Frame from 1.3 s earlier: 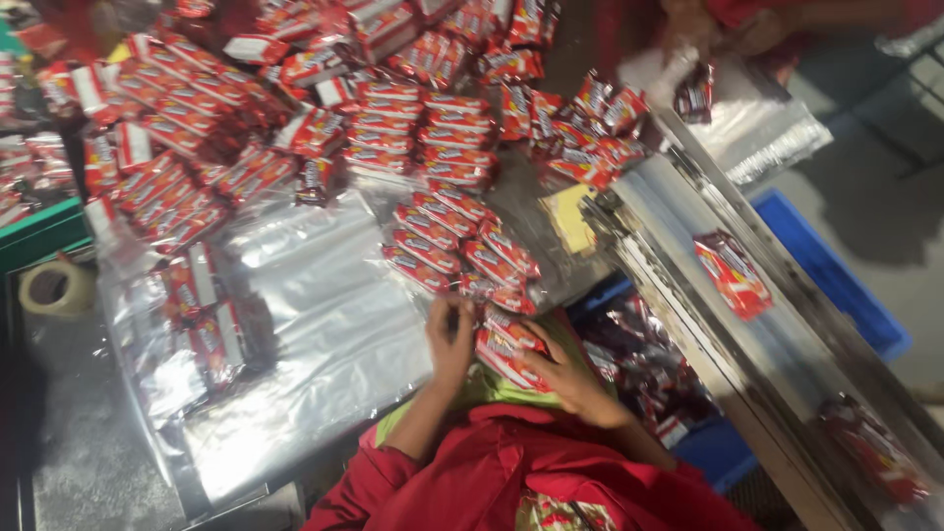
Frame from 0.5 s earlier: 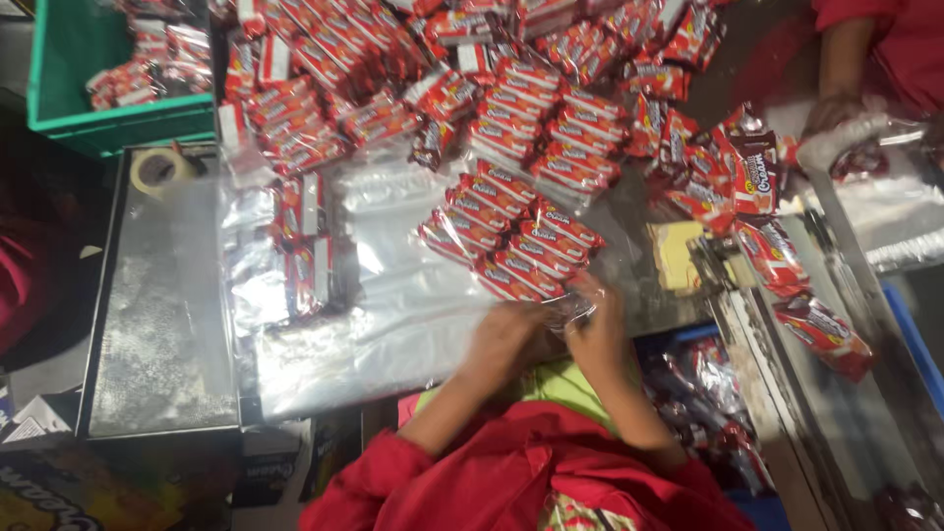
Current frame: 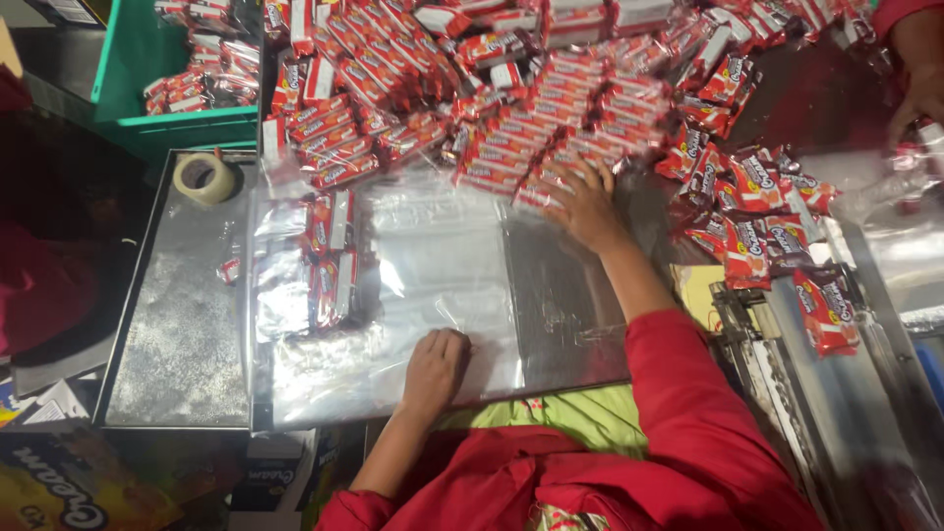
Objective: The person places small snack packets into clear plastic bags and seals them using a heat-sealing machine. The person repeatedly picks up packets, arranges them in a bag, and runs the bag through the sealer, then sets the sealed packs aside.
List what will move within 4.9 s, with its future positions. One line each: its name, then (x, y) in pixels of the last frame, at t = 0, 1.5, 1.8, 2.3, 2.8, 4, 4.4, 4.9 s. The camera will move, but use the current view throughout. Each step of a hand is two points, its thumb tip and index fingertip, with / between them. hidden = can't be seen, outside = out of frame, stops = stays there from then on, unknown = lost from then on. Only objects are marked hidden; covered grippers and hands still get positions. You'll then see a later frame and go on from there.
clear plastic bag: (543, 145) (616, 78) stops
clear plastic bag: (460, 288) (596, 269) (600, 275) (591, 268) (585, 271) (600, 269) (590, 277) (590, 277)
bunch of red snack packets: hidden (881, 386) (881, 392) (659, 345) (597, 292) (613, 274) (602, 250) (595, 246)
bunch of red snack packets: hidden hidden hidden hidden hidden (621, 380) (570, 296) (544, 275)
left hand: (475, 349)/(465, 336) (566, 320)/(571, 310) (576, 333)/(592, 319) (612, 346)/(625, 324) (557, 325)/(557, 307) (581, 297)/(572, 300) (603, 370)/(599, 363) (621, 388)/(624, 383)
right hand: (542, 207)/(536, 175) (864, 407)/(924, 371) (843, 417)/(928, 381) (643, 385)/(712, 330) (583, 323)/(598, 302) (648, 403)/(633, 366) (569, 324)/(595, 293) (554, 328)/(583, 297)

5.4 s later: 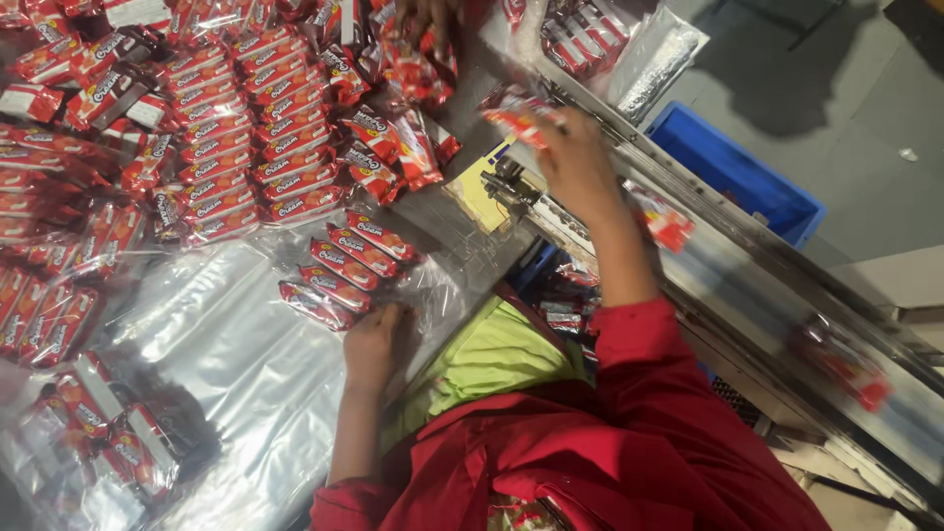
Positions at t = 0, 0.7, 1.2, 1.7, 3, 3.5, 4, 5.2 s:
clear plastic bag: (361, 273) (347, 267) (390, 260) (374, 264) (345, 285) hidden hidden hidden
clear plastic bag: hidden hidden hidden hidden hidden (383, 269) (387, 235) (364, 244)
bunch of red snack packets: (358, 251) (351, 246) (360, 227) (343, 235) (294, 266) hidden hidden hidden
bunch of red snack packets: (325, 295) (311, 285) (344, 269) (326, 286) (294, 301) hidden hidden hidden
bunch of red snack packets: (524, 118) (486, 352) (430, 259) (416, 264) (375, 264) hidden hidden hidden
bunch of red snack packets: hidden hidden hidden (554, 171) (381, 297) hidden hidden hidden
left hand: (413, 311)/(400, 312) (350, 300)/(359, 303) (461, 323)/(431, 311) (432, 316)/(399, 301) (431, 374)/(421, 363) (406, 336)/(387, 307) (380, 315)/(375, 292) (398, 296)/(397, 286)
right hand: (543, 155)/(532, 106) (534, 348)/(488, 307) (442, 289)/(453, 248) (532, 202)/(550, 167) (343, 267)/(337, 251) (351, 175)/(338, 171) (584, 237)/(585, 217) (454, 341)/(435, 291)

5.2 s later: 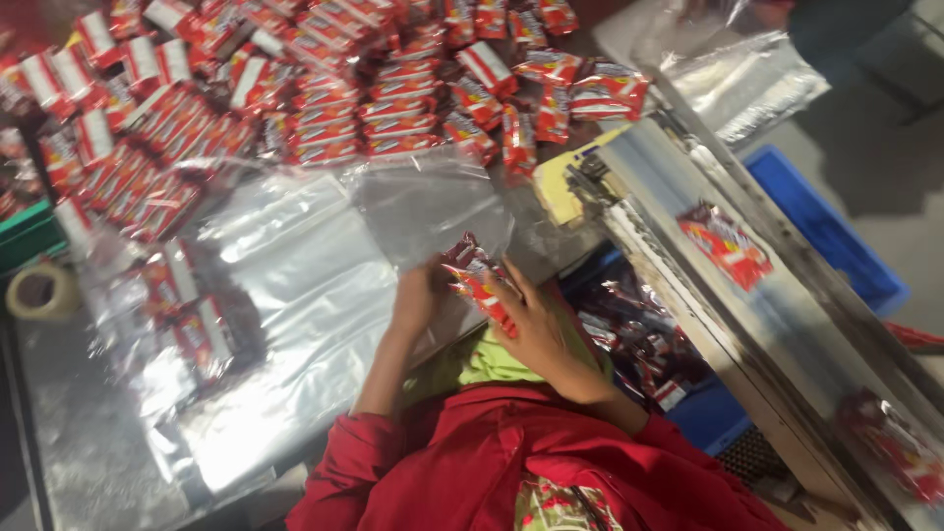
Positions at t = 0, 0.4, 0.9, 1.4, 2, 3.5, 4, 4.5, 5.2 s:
clear plastic bag: (435, 214) (447, 220) (460, 231) (463, 229) (479, 241) (444, 238) (442, 225) (441, 228) (426, 222)
bunch of red snack packets: (481, 280) (464, 246) (467, 232) (470, 235) (487, 218) (433, 198) (427, 188) (423, 196) (409, 188)
bunch of red snack packets: hidden hidden hidden (651, 190) (481, 281) (410, 242) (393, 227) (395, 235) (391, 225)
bunch of red snack packets: hidden hidden hidden hidden hidden (476, 256) (480, 250) (483, 250) (473, 210)
bunch of red snack packets: hidden hidden hidden hidden hidden hidden (622, 140) (567, 296) (468, 246)
left hand: (453, 271)/(454, 262) (421, 307)/(415, 291) (471, 300)/(453, 288) (475, 304)/(459, 290) (474, 295)/(469, 302) (484, 309)/(486, 302) (477, 302)/(450, 280) (465, 290)/(454, 281) (470, 310)/(460, 287)
right hand: (497, 327)/(495, 274) (468, 276)/(468, 260) (556, 276)/(560, 262) (654, 210)/(670, 160) (498, 305)/(494, 274) (479, 312)/(503, 253) (595, 168)/(618, 128) (579, 327)/(568, 266) (476, 207)/(468, 190)

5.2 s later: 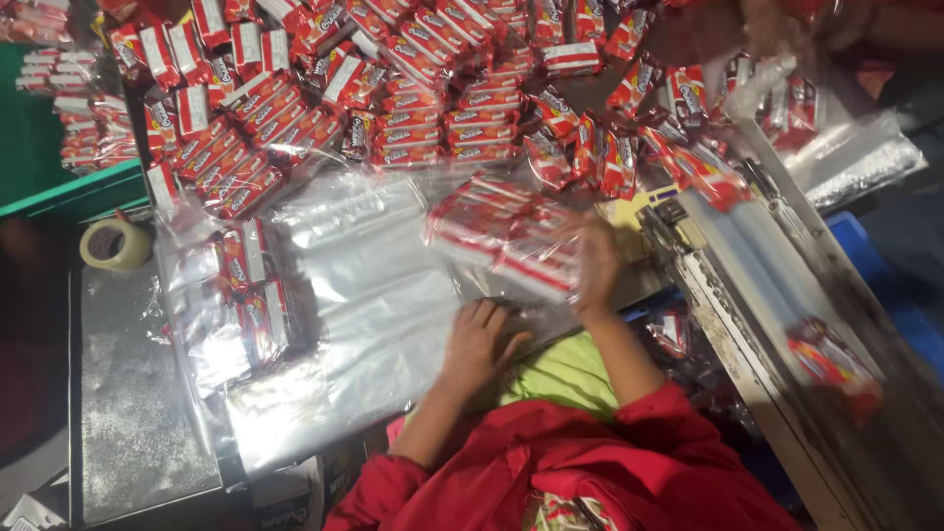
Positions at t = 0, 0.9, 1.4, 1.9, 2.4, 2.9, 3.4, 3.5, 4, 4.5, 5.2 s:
clear plastic bag: (509, 243) (481, 58) stops
clear plastic bag: hidden (515, 248) (517, 257) (508, 242) (481, 242) (534, 262) (508, 254) (512, 254) (527, 265) (510, 255) (518, 246)
bunch of red snack packets: hidden hidden (824, 305) (844, 311) (528, 302) (544, 275) (515, 248) (515, 249) (527, 254) (514, 224) (525, 224)
bunch of red snack packets: hidden hidden hidden hidden hidden hidden (682, 168) (742, 155) (743, 287) (480, 254) (479, 250)
left hand: (526, 335)/(521, 311) (534, 351)/(534, 305) (509, 348)/(517, 336) (500, 309)/(513, 281) (502, 283)/(507, 272) (509, 327)/(504, 312) (521, 324)/(502, 316) (523, 321)/(504, 315) (525, 312)/(511, 304) (527, 357)/(529, 349) (523, 312)/(519, 303)
right hand: (553, 234)/(547, 215) (584, 322)/(571, 299) (798, 310)/(859, 281) (802, 343)/(879, 287) (535, 343)/(537, 292) (550, 293)/(555, 272) (694, 199)/(707, 151) (726, 204)/(730, 159) (727, 327)/(757, 266) (496, 316)/(495, 291) (805, 370)/(866, 322)

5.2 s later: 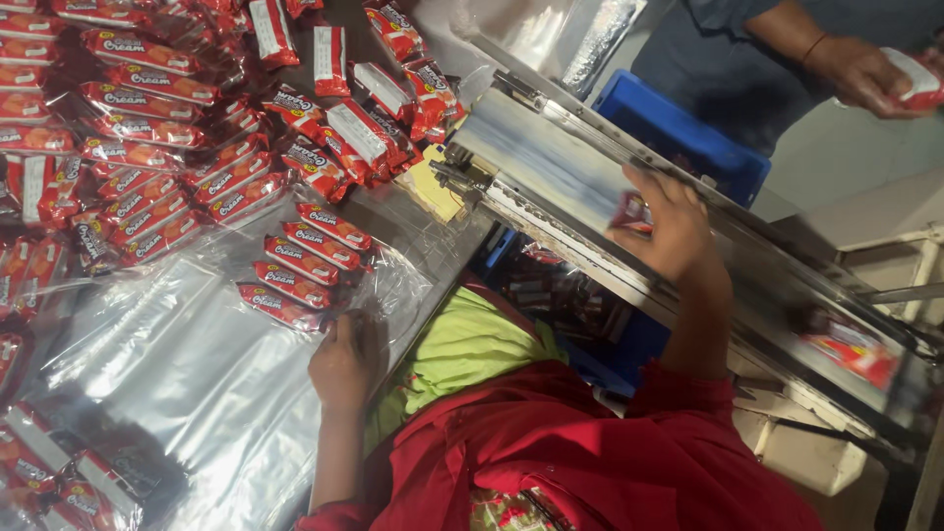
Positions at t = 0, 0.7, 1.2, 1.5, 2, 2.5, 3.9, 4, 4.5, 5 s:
clear plastic bag: (325, 268) (317, 262) (318, 282) (329, 280) (336, 265) (324, 270) (193, 223) (195, 213) (228, 177) (228, 177)
clear plastic bag: hidden hidden hidden hidden hidden hidden (210, 435) (210, 435) (266, 373) (279, 332)
bunch of red snack packets: (317, 245) (310, 239) (318, 253) (306, 240) (309, 225) (299, 238) (172, 180) (173, 171) (197, 140) (197, 140)
bunch of red snack packets: (286, 295) (279, 289) (283, 306) (281, 295) (282, 281) (276, 289) (139, 240) (138, 228) (166, 184) (166, 184)
bunch of red snack packets: (637, 214) (675, 182) (416, 326) (382, 283) (380, 274) (374, 275) (239, 189) (241, 184) (275, 167) (275, 167)
bunch of red snack packets: hidden hidden hidden hidden (593, 190) (557, 227) (221, 261) (220, 254) (253, 219) (253, 219)
left hand: (368, 324)/(360, 319) (351, 310)/(349, 315) (368, 328)/(372, 329) (401, 334)/(371, 333) (396, 324)/(361, 323) (380, 326)/(359, 327) (309, 434)/(268, 431) (281, 442)/(252, 421) (298, 401)/(283, 420) (338, 343)/(332, 338)
right hand: (603, 234)/(620, 169) (643, 225)/(679, 155) (432, 347)/(420, 308) (392, 299)/(397, 283) (577, 210)/(598, 155) (561, 271)/(567, 208) (233, 250)/(201, 229) (233, 239)/(206, 213) (453, 245)/(454, 207) (597, 211)/(612, 156)

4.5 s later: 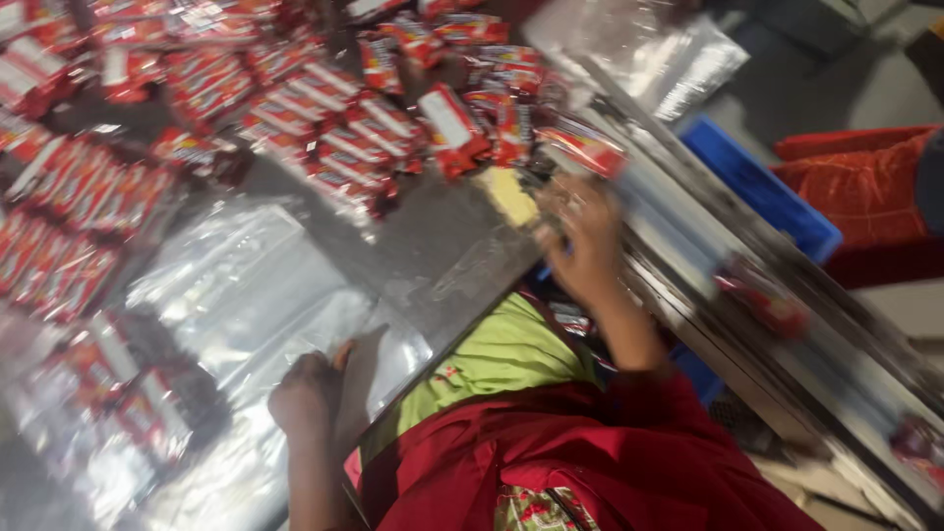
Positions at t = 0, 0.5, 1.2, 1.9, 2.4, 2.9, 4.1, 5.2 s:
clear plastic bag: (325, 317) (349, 282) (384, 283) (378, 271) (393, 275) (403, 257) (384, 255) (386, 266)
bunch of red snack packets: hidden (724, 203) (699, 217) (445, 278) (412, 271) (414, 250) (395, 233) (387, 237)
bunch of red snack packets: hidden hidden hidden hidden hidden (598, 144) (372, 285) (351, 282)
left hand: (351, 350)/(333, 366) (403, 304)/(397, 299) (431, 311)/(431, 296) (419, 293)/(421, 274) (371, 336)/(368, 322) (433, 309)/(417, 303) (431, 312)/(430, 303) (437, 300)/(431, 291)
right hand: (537, 235)/(548, 198) (692, 231)/(723, 179) (710, 236)/(720, 197) (468, 321)/(450, 272) (415, 300)/(418, 267) (565, 193)/(577, 147) (433, 307)/(437, 270) (582, 175)/(615, 90)

